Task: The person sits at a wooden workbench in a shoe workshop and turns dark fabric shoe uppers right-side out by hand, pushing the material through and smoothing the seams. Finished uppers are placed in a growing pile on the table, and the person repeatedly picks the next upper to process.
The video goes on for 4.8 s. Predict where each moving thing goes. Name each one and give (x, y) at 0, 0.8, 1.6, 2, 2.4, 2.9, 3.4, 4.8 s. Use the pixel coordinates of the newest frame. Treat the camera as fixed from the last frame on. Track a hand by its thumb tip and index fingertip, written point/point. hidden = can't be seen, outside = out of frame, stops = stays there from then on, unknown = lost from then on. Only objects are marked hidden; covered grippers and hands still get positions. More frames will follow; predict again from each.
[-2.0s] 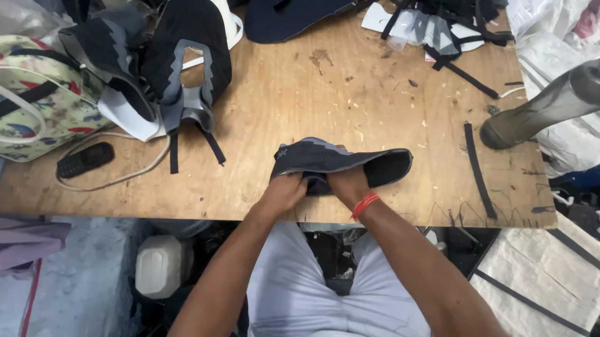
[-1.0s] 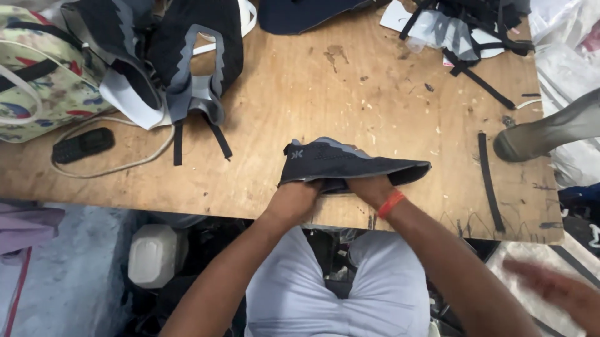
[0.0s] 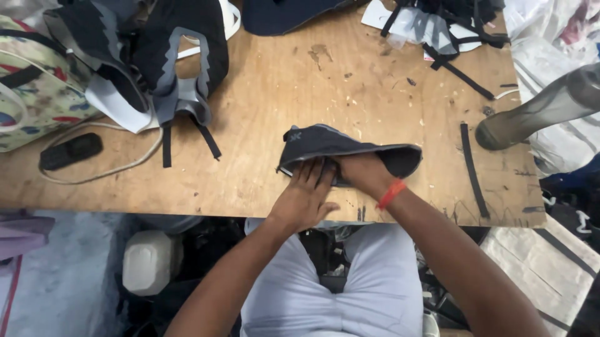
black and grey shoe upper: (339, 148) (353, 161) (360, 170) (372, 156) (366, 157) (372, 99) (329, 109) hidden
black and grey shoe upper: (186, 51) (186, 51) (186, 51) (186, 51) (186, 51) (186, 51) (186, 51) (361, 185)
left hand: (338, 204)/(330, 168) (347, 233)/(343, 186) (352, 227)/(350, 190) (377, 224)/(373, 197) (360, 227)/(355, 217) (321, 136)/(308, 115) (324, 142)/(310, 119) (342, 173)/(347, 164)
right hand: (340, 163)/(326, 150) (340, 179)/(336, 161) (355, 173)/(348, 162) (354, 163)/(345, 146) (346, 166)/(341, 148) (329, 168)/(330, 143) (348, 127)/(331, 123) (394, 165)/(382, 134)

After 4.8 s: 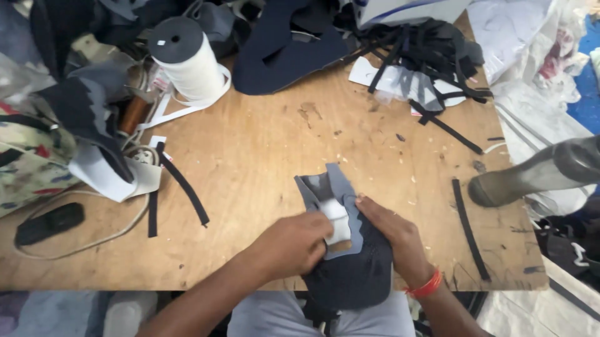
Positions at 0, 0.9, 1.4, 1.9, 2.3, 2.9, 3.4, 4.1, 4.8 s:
black and grey shoe upper: (345, 245) (299, 177) (326, 167) (333, 174) (320, 164) (337, 158) (332, 171) (331, 180) (309, 166)
left hand: (321, 244)/(326, 234) (305, 211)/(311, 186) (309, 195)/(310, 179) (320, 206)/(322, 189) (334, 203)/(324, 179) (333, 207)/(327, 184) (329, 206)/(324, 187) (325, 193)/(327, 174) (293, 198)/(299, 188)
right hand: (374, 229)/(359, 200) (344, 201)/(343, 191) (334, 193)/(329, 181) (333, 188)/(339, 178) (317, 187)/(316, 186) (321, 171)/(325, 163) (323, 191)/(320, 191) (327, 204)/(325, 198) (320, 208)/(322, 183)

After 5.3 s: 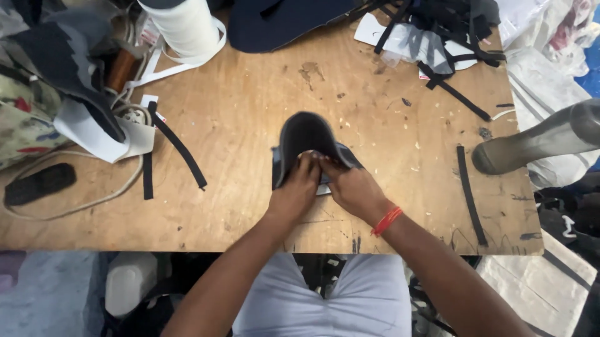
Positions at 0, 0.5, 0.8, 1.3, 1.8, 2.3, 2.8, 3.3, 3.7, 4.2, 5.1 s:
black and grey shoe upper: (311, 146) (328, 136) (324, 172) (313, 170) (303, 160) (285, 179) (282, 162) (291, 161) (293, 180) (293, 180) (333, 171)
left hand: (309, 183)/(314, 158) (319, 160)/(321, 150) (346, 186)/(357, 176) (298, 202)/(305, 199) (313, 174)/(318, 163) (292, 192)/(303, 163) (306, 163)/(304, 148) (311, 159)/(307, 145) (297, 199)/(295, 169) (311, 226)/(314, 205) (298, 179)/(302, 166)
right hand: (332, 183)/(320, 158) (338, 172)/(337, 158) (333, 186)/(326, 170) (343, 174)/(331, 166) (319, 196)/(318, 172) (318, 190)/(317, 179) (321, 178)/(318, 173) (319, 186)/(319, 180) (301, 221)/(305, 188) (308, 198)/(296, 184) (325, 187)/(315, 175)

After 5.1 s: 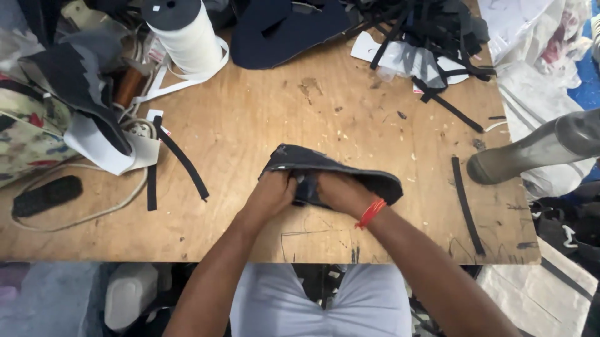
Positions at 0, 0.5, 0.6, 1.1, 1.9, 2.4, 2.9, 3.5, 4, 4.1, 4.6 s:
black and grey shoe upper: (328, 171) (330, 169) (329, 169) (330, 168) (323, 175) (328, 177) (329, 194) hidden hidden hidden hidden
black and grey shoe upper: (79, 86) (79, 86) (79, 86) (79, 86) (79, 86) (79, 86) (79, 86) (53, 63) (321, 218) (327, 237) (346, 270)
left hand: (295, 179)/(299, 166) (299, 179)/(303, 166) (297, 181)/(303, 166) (301, 194)/(303, 185) (327, 220)/(305, 178) (314, 248)/(316, 211) (302, 209)/(332, 183) (71, 87)/(50, 79) (305, 270)/(311, 250) (310, 272)/(316, 256) (299, 170)/(307, 133)
right hand: (320, 186)/(311, 176) (308, 182)/(311, 160) (310, 176)/(312, 160) (317, 176)/(311, 165) (332, 210)/(313, 198) (325, 189)/(317, 166) (302, 239)/(287, 229) (338, 236)/(344, 218) (365, 215)/(365, 186) (384, 218)/(370, 190) (385, 252)/(366, 239)

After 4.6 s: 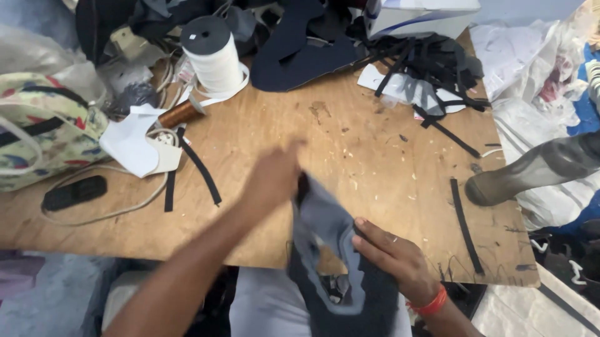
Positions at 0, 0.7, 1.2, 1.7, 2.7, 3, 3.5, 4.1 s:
black and grey shoe upper: (336, 262) (307, 193) (333, 171) (334, 180) (334, 178) (344, 169) (342, 170) (344, 164)
left hand: (299, 176)/(307, 145) (314, 212)/(314, 185) (319, 196)/(325, 179) (318, 215)/(318, 215) (339, 203)/(336, 181) (343, 208)/(337, 199) (340, 210)/(335, 204) (338, 212)/(334, 198)
right hand: (373, 250)/(356, 236) (323, 225)/(331, 246) (340, 200)/(338, 179) (343, 196)/(345, 184) (348, 179)/(348, 170) (359, 176)/(362, 176) (358, 182)/(356, 184) (357, 174)/(357, 176)

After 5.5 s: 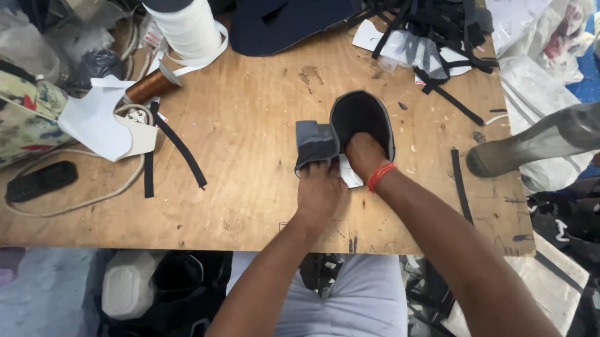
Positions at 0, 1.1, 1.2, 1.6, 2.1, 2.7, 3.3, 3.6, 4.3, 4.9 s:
black and grey shoe upper: (343, 136) (338, 167) (340, 175) (341, 171) (328, 144) (320, 162) (329, 146) (337, 184) (341, 173) (282, 173)
left hand: (342, 181)/(335, 162) (354, 180)/(353, 161) (355, 185)/(350, 162) (346, 204)/(344, 173) (327, 164)/(324, 164) (319, 214)/(321, 184) (320, 172)/(325, 155) (317, 208)/(325, 188) (318, 208)/(333, 190) (298, 183)/(296, 166)
right hand: (353, 151)/(353, 152) (344, 180)/(339, 168) (342, 185)/(331, 168) (341, 184)/(336, 171) (347, 195)/(336, 182) (339, 185)/(331, 166) (336, 183)/(338, 172) (338, 202)/(328, 173) (332, 177)/(322, 159) (314, 177)/(318, 179)

